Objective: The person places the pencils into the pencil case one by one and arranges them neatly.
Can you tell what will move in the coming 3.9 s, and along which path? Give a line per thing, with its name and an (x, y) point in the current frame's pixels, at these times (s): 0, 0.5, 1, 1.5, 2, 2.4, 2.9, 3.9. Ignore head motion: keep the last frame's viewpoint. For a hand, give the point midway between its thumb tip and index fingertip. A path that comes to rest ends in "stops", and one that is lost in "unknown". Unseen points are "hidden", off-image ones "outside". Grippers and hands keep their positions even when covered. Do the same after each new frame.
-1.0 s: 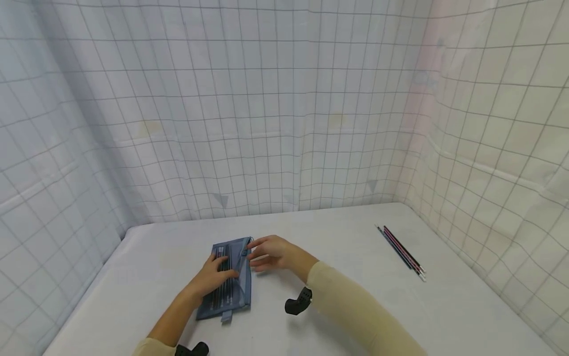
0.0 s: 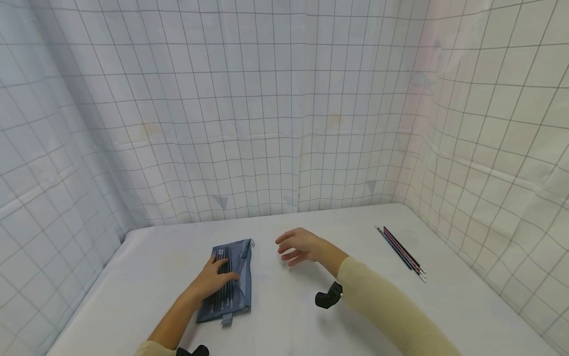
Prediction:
right hand: (269, 244) (290, 239) (308, 234) (329, 232) (351, 227) (373, 231) (384, 241) (378, 245)

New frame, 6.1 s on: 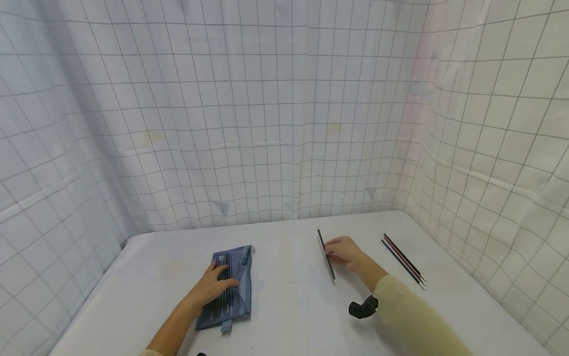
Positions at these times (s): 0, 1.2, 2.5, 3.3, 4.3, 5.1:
dark blue pencil: (326, 255) (277, 268) (241, 282) hidden hidden hidden
right hand: (316, 248) (266, 263) (231, 271) (235, 264) (261, 254) (283, 247)

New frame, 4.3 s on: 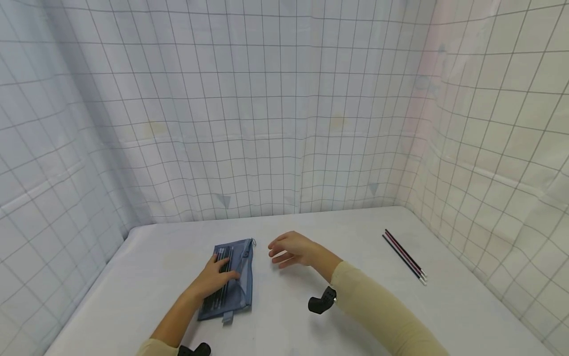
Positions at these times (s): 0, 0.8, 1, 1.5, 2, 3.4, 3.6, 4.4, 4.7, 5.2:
black and white patterned pencil: (404, 259) (404, 259) (404, 259) hidden hidden (400, 260) (400, 260) (397, 254) (389, 250) (374, 251)
right hand: (262, 248) (284, 241) (291, 238) (315, 235) (339, 230) (381, 249) (381, 249) (377, 241) (371, 238) (358, 238)

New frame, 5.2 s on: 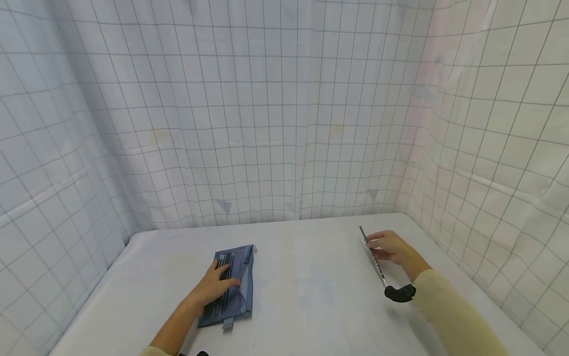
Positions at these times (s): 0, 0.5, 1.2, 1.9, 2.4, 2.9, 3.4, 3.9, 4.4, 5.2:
black and white patterned pencil: (373, 257) (361, 257) (348, 257) (324, 260) (303, 264) (275, 270) (260, 277) (250, 277) (244, 277) hidden
right hand: (358, 244) (346, 243) (334, 243) (312, 246) (290, 248) (264, 256) (249, 262) (239, 263) (235, 261) (233, 261)

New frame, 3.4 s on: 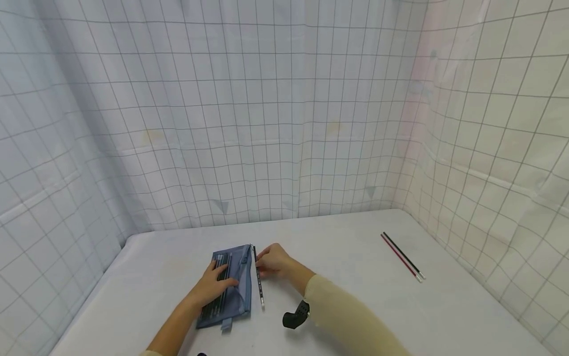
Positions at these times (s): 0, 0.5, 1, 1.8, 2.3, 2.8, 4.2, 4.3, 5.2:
black and white patterned pencil: (259, 277) (249, 278) (242, 277) hidden hidden hidden hidden hidden hidden
right hand: (247, 262) (237, 263) (233, 261) (231, 262) (233, 260) (239, 256) (288, 240) (293, 238) (326, 232)

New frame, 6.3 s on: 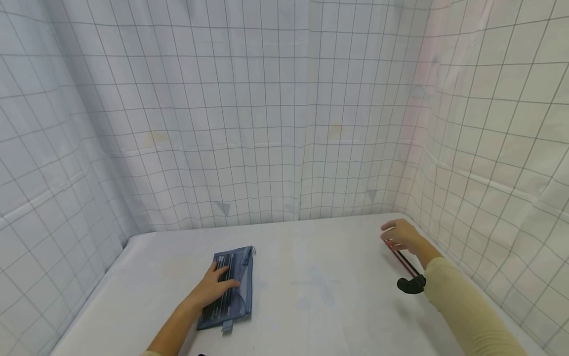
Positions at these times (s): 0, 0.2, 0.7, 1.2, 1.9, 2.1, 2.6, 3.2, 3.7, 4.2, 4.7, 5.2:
red pencil: (401, 260) (401, 260) (401, 260) (401, 261) (400, 256) (401, 257) (384, 255) (371, 253) (356, 257) (338, 260) (322, 263) (303, 267)
right hand: (372, 234) (379, 235) (384, 247) (382, 251) (379, 246) (379, 244) (368, 239) (356, 237) (342, 241) (324, 243) (309, 247) (290, 250)

